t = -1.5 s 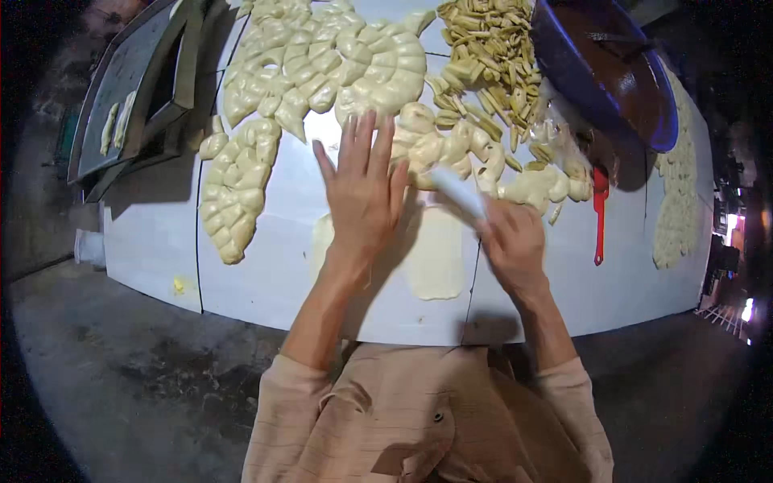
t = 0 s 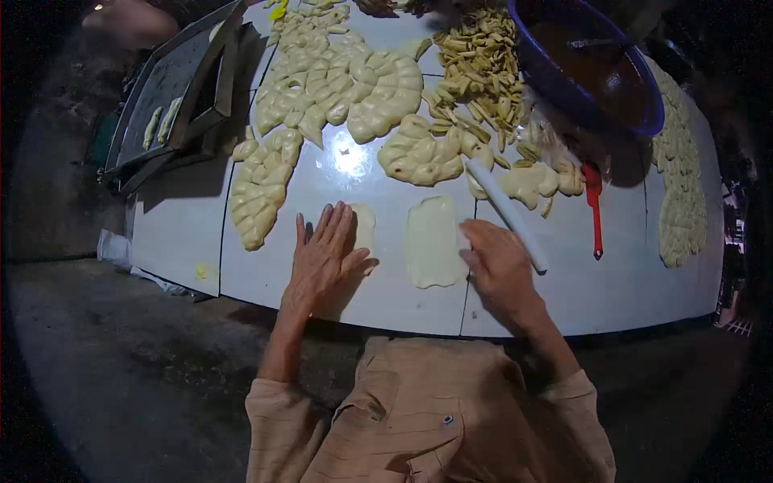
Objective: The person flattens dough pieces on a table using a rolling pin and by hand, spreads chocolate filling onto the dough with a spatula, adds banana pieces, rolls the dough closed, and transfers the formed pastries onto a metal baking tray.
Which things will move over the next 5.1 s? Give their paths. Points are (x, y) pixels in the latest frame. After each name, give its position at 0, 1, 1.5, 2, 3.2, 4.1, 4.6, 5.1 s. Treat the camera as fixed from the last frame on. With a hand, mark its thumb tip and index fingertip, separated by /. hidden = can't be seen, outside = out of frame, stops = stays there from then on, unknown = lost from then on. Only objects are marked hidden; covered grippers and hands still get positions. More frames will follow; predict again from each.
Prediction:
red spatula: (595, 206) (595, 206) (593, 209) (631, 147) (593, 107) (473, 253) (472, 251) (479, 259)
left hand: (365, 251)/(344, 207) (371, 315)/(347, 272) (365, 311)/(346, 276) (359, 316)/(345, 288) (362, 318)/(351, 292) (366, 310)/(360, 285) stops
right hand: (463, 253)/(463, 224) (386, 322)/(378, 284) (589, 218)/(598, 215) (632, 152)/(630, 145) (589, 99)/(587, 107) (479, 253)/(480, 245) (486, 263)/(482, 250) (489, 268)/(488, 256)

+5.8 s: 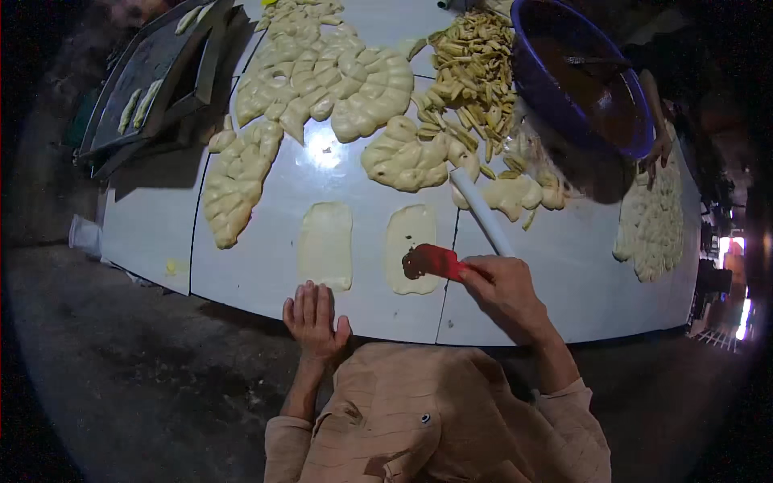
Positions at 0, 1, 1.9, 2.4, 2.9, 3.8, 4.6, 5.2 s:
red spatula: (460, 270) (579, 121) (539, 155) (375, 256) (382, 270) (608, 161) (581, 194) (559, 203)
left hand: (342, 312)/(322, 284) (331, 316)/(313, 288) (341, 309)/(324, 282) (356, 313)/(334, 278) (357, 307)/(334, 262) (344, 313)/(338, 286) stops
right hand: (467, 269)/(468, 258) (578, 116)/(575, 117) (533, 150)/(525, 146) (381, 263)/(378, 248) (384, 270)/(389, 259) (603, 168)/(610, 158) (578, 194)/(583, 187) (437, 251)/(440, 240)

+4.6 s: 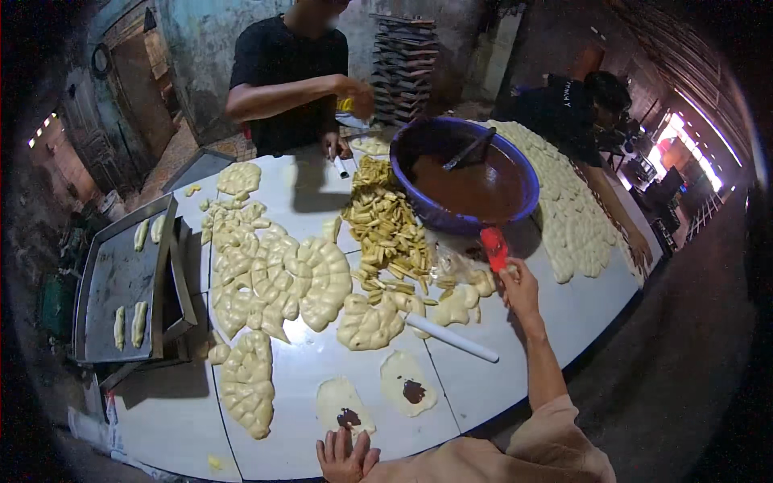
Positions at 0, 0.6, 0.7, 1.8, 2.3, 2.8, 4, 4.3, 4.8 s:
red spatula: (500, 264) (485, 286) stops
left hand: (374, 449)/(362, 434) (371, 448)/(361, 436) (374, 448)/(365, 436) (355, 452)/(348, 441) (349, 454)/(341, 442) (334, 451)/(310, 440) (335, 448)/(318, 435) (387, 433)/(380, 421) (406, 418)/(407, 411)
right hand: (497, 267)/(498, 259) (418, 374)/(416, 366) (400, 415)/(396, 410) (385, 430)/(379, 422) (467, 335)/(468, 328) (399, 255)/(402, 243) (416, 391)/(418, 384) (420, 389)/(417, 384) (423, 399)/(417, 389)

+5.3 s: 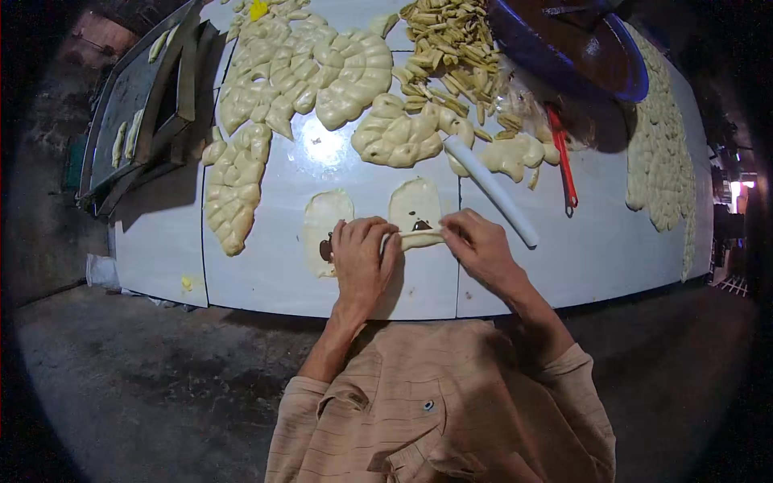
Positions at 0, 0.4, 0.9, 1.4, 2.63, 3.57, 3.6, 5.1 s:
flattened dough piece: (417, 221) (416, 220) (418, 214) (413, 209) (417, 196) (411, 179) (412, 177) (432, 227)
left hand: (397, 239)/(394, 228) (413, 251)/(412, 234) (405, 244)/(405, 225) (393, 230)/(397, 213) (393, 217)/(399, 194) (398, 194)/(400, 178) (398, 193)/(399, 177) (316, 279)/(307, 265)
right hand: (446, 234)/(445, 227) (439, 250)/(435, 231) (443, 228)/(440, 216) (435, 220)/(435, 208) (440, 204)/(438, 183) (432, 193)/(428, 175) (431, 190)/(428, 174) (461, 135)/(463, 128)

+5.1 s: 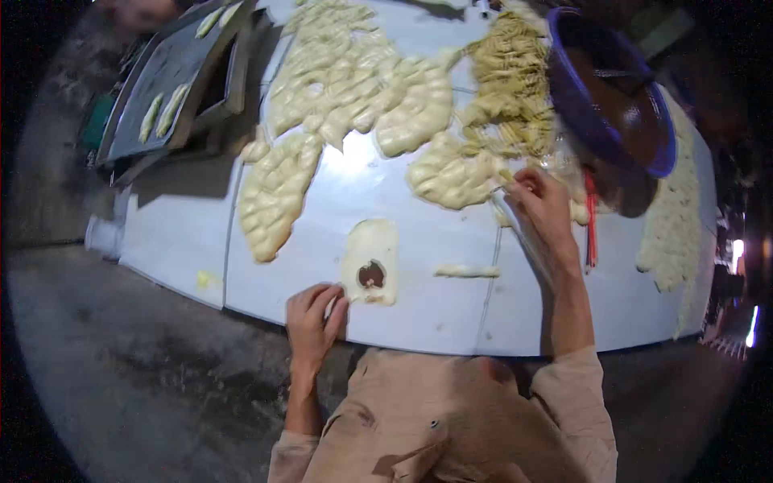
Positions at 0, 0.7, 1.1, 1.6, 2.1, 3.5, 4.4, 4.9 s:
flattened dough piece: (370, 262) (370, 262) (367, 261) (368, 251) (374, 250) (372, 245) (370, 236) (370, 230)
banana slice: (506, 178) (377, 275) (378, 275) hidden hidden hidden hidden hidden
left hand: (343, 302)/(337, 287) (352, 302)/(352, 291) (357, 297)/(356, 289) (339, 261)/(342, 248) (367, 259)/(368, 249) (356, 259)/(354, 246) (359, 243)/(362, 229) (364, 242)/(367, 226)
right hand: (505, 185)/(506, 177) (384, 287)/(387, 277) (390, 299)/(394, 291) (405, 261)/(405, 249) (391, 259)/(397, 255) (403, 260)/(395, 245) (398, 247)/(392, 229) (399, 242)/(390, 220)

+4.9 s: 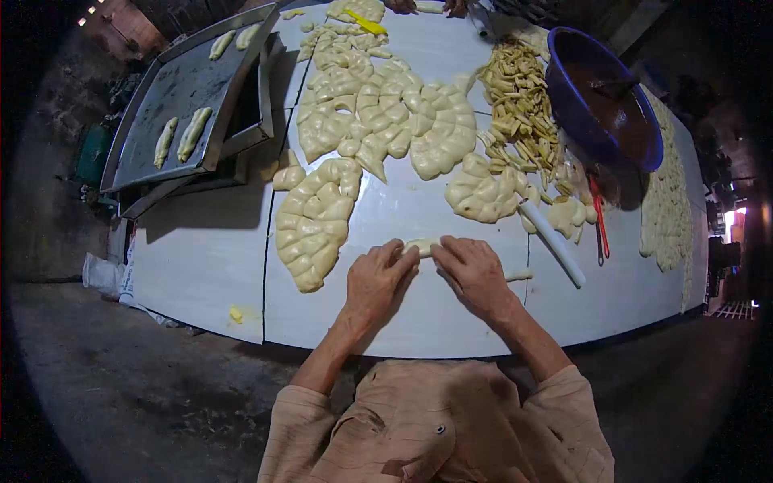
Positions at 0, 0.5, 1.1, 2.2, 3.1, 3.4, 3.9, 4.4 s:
flattened dough piece: (511, 277) (511, 277) (511, 277) (511, 277) (502, 269) (444, 242) (162, 139) (158, 141)
flattened dough piece: (422, 248) (421, 236) (447, 242) (497, 273) (501, 275) (446, 250) (173, 147) (168, 140)
left hand: (412, 260)/(414, 244) (406, 242)/(404, 225) (428, 246)/(425, 237) (483, 283)/(491, 250) (481, 279)/(472, 265) (422, 260)/(414, 238) (160, 167)/(156, 154) (156, 155)/(149, 153)
right hand: (445, 257)/(436, 237) (446, 241)/(437, 223) (474, 240)/(468, 233) (577, 139)/(583, 104) (519, 279)/(516, 265) (466, 248)/(459, 231) (193, 125)/(184, 119) (168, 117)/(177, 106)

